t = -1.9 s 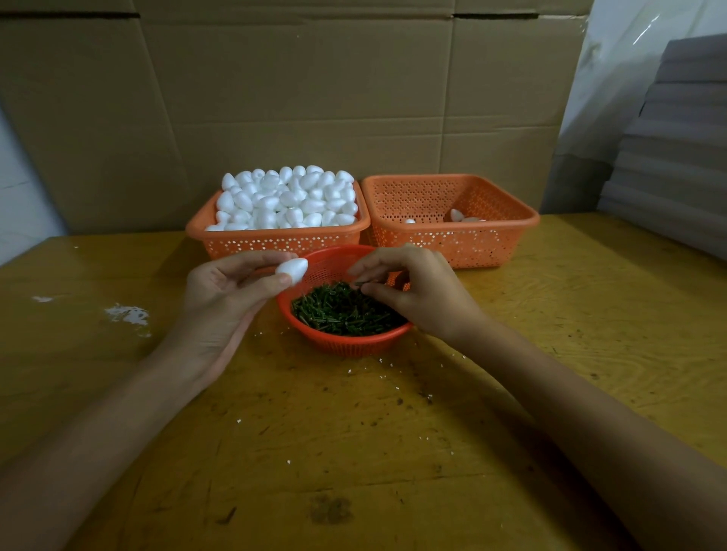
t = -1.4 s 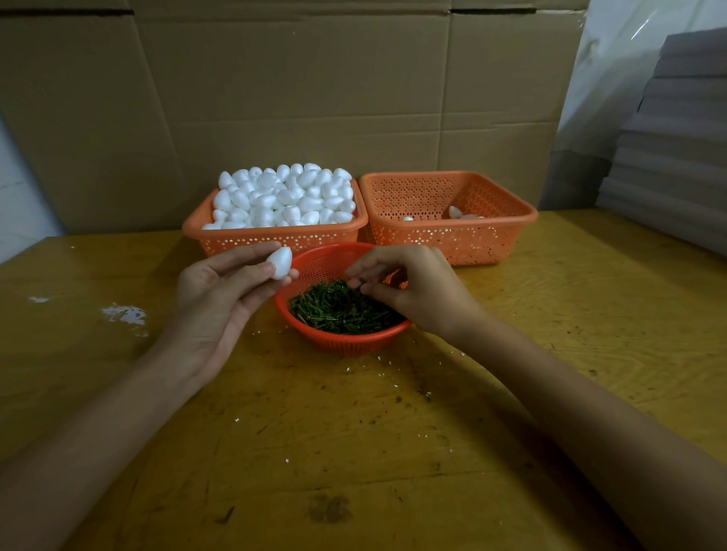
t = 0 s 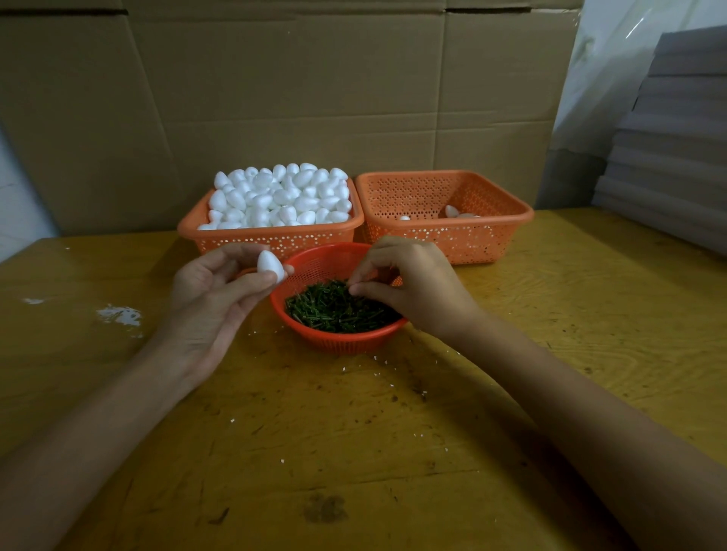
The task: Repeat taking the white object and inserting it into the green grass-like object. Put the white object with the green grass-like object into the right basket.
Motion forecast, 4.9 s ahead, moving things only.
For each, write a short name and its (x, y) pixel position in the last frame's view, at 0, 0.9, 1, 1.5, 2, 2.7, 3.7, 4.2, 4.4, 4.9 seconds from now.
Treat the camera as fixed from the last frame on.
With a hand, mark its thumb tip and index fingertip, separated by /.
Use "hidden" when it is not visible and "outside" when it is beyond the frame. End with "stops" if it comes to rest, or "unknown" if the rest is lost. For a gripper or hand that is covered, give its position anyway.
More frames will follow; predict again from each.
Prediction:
white foam egg: (270, 266) (290, 270) (292, 272) (299, 281) (308, 293) (323, 299) (327, 297) (446, 192) (466, 197) (437, 235)
short green stem: hidden (318, 274) (318, 274) (321, 282) (328, 283) (337, 285) (338, 285) (443, 210) (463, 211) (441, 269)
left hand: (273, 277)/(270, 251) (281, 278)/(279, 260) (284, 277)/(282, 261) (301, 289)/(294, 269) (305, 304)/(302, 278) (322, 308)/(321, 273) (329, 308)/(324, 277) (326, 306)/(329, 278) (328, 309)/(332, 287) (331, 313)/(338, 310)
right hand: (355, 289)/(355, 285) (339, 282)/(341, 279) (338, 284)/(342, 278) (331, 291)/(349, 263) (330, 305)/(344, 270) (327, 323)/(342, 276) (329, 319)/(346, 278) (435, 221)/(455, 212) (455, 216)/(467, 217) (455, 208)/(465, 191)

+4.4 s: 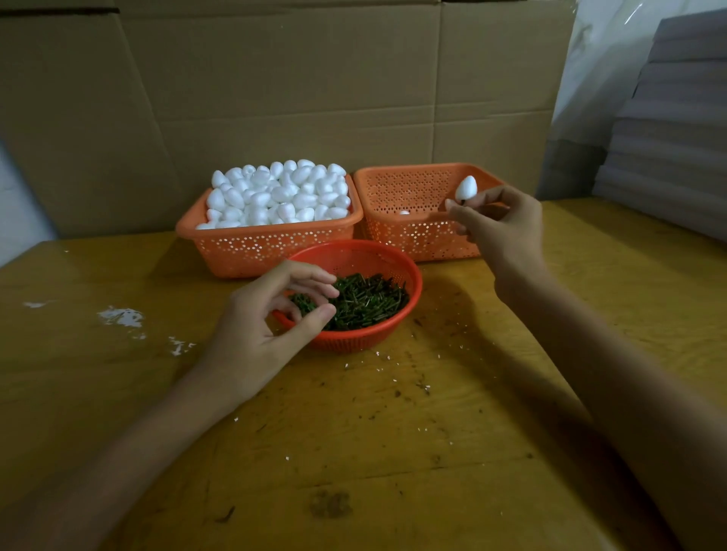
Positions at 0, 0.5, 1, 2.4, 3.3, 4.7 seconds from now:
white foam egg: (466, 189) (437, 229) (419, 308) (473, 200) hidden (433, 212)
short green stem: (462, 203) (442, 263) (421, 320) hidden hidden hidden
left hand: (329, 305)/(332, 283) (331, 309)/(338, 306) (333, 310)/(340, 313) (332, 314)/(340, 312) (333, 316)/(339, 317) (295, 204)/(302, 215)
right hand: (454, 209)/(467, 209) (454, 201)/(464, 183) (421, 283)/(418, 270) (462, 200)/(475, 156) (430, 193)/(425, 174) (334, 308)/(331, 303)

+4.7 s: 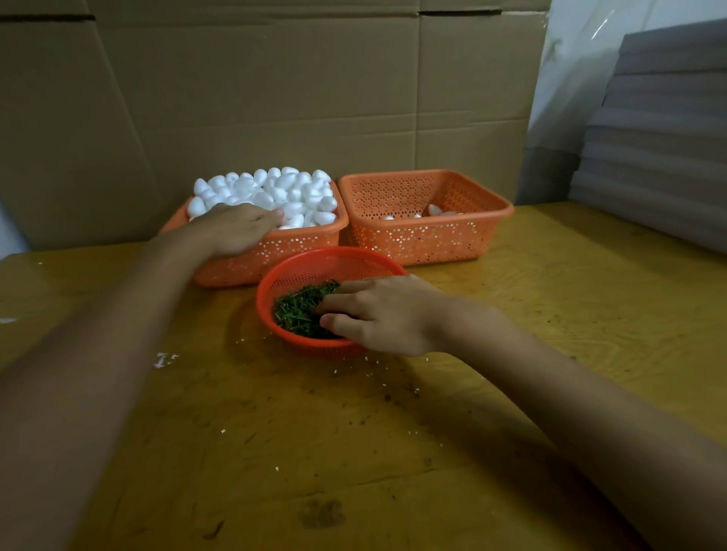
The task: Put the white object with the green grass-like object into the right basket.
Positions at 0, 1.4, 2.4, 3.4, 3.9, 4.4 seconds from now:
white foam egg: hidden (351, 262) (312, 235) (325, 256) (335, 270) (339, 273)
left hand: (280, 211)/(287, 223) (349, 265)/(357, 255) (317, 247)/(317, 220) (326, 276)/(329, 241) (336, 291)/(348, 255) (350, 298)/(354, 255)
right hand: (322, 315)/(318, 310) (326, 315)/(349, 330) (320, 317)/(319, 312) (322, 315)/(325, 315) (321, 314)/(318, 308) (321, 310)/(327, 312)

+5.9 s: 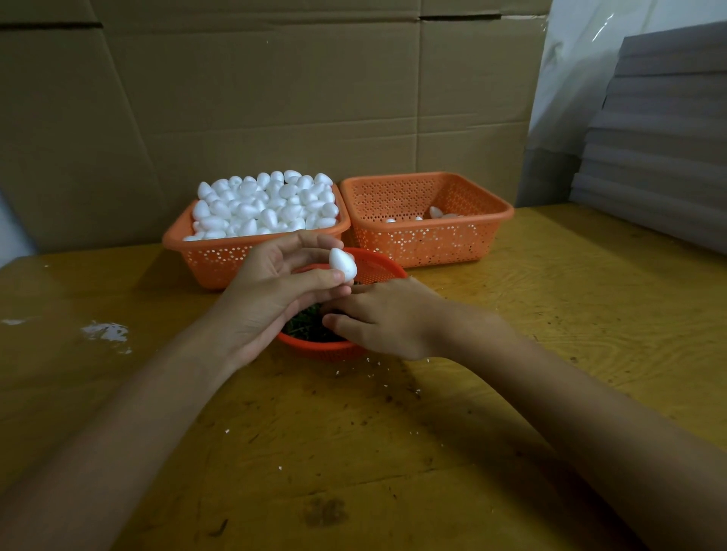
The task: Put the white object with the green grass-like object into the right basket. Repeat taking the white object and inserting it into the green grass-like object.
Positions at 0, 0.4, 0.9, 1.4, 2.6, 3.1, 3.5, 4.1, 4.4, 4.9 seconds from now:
white foam egg: (343, 265) (329, 247) (326, 251) (322, 244) (354, 278) (356, 276) (373, 302) (345, 270) (327, 253) (333, 253)
left hand: (342, 276)/(343, 249) (328, 256)/(327, 233) (324, 260)/(328, 232) (323, 251)/(319, 226) (363, 295)/(348, 269) (363, 291)/(349, 267) (378, 321)/(367, 292) (350, 275)/(343, 255) (335, 261)/(320, 228) (333, 268)/(325, 226)
right hand: (326, 311)/(336, 312) (334, 311)/(334, 308) (343, 289)/(344, 281) (355, 241)/(361, 253) (379, 242)/(385, 239) (400, 193)/(374, 230) (436, 192)/(380, 230) (354, 232)/(373, 270) (355, 265)/(365, 286) (351, 272)/(357, 293)

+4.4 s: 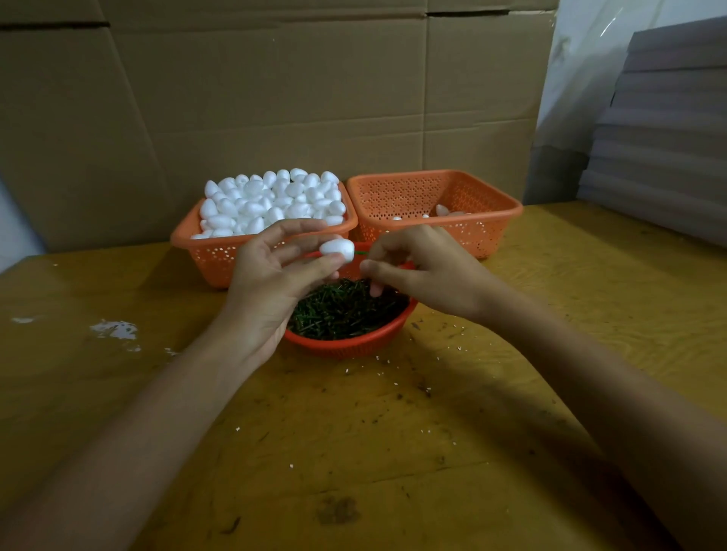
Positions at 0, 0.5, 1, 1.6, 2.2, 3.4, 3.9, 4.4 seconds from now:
white foam egg: (337, 250) (343, 251) (350, 260) (355, 266) (363, 238) hidden hidden hidden
left hand: (345, 258)/(329, 225) (344, 265)/(335, 223) (348, 280)/(347, 235) (358, 286)/(355, 244) (360, 277)/(346, 228) (400, 339)/(385, 317) (394, 331)/(373, 321) (355, 281)/(348, 301)
right hand: (365, 262)/(375, 283) (360, 270)/(366, 290) (358, 273)/(356, 280) (350, 280)/(347, 282) (366, 266)/(362, 271) (437, 203)/(431, 203) (370, 304)/(357, 309) (342, 304)/(348, 308)

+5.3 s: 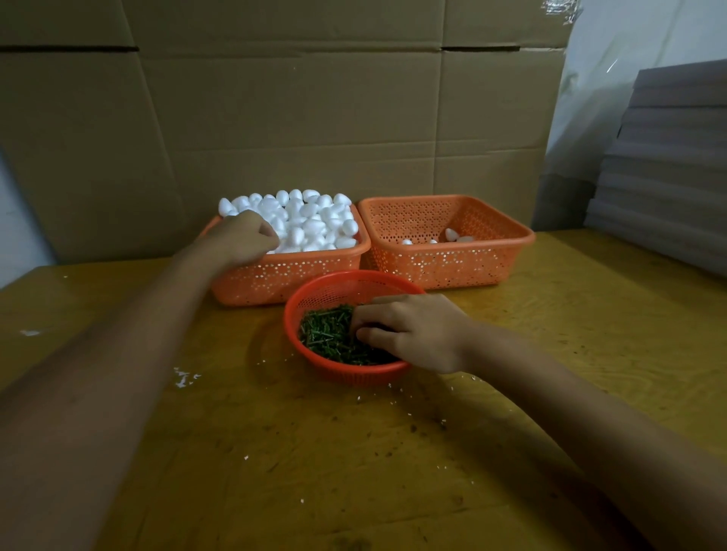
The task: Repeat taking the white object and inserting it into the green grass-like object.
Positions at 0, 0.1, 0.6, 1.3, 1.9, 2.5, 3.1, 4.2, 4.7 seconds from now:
white foam egg: hidden hidden hidden (272, 236) (311, 305) (334, 318) (332, 321) (333, 318) (331, 304)
left hand: (276, 244)/(274, 258) (265, 248)/(275, 250) (263, 259)/(274, 232) (279, 249)/(262, 210) (325, 321)/(312, 269) (345, 336)/(330, 310) (345, 341)/(342, 312) (352, 328)/(342, 294) (341, 315)/(333, 286)
right hand: (360, 328)/(352, 331) (359, 328)/(352, 332) (359, 329)/(353, 332) (362, 338)/(359, 335) (364, 302)/(363, 304) (349, 323)/(348, 319) stops

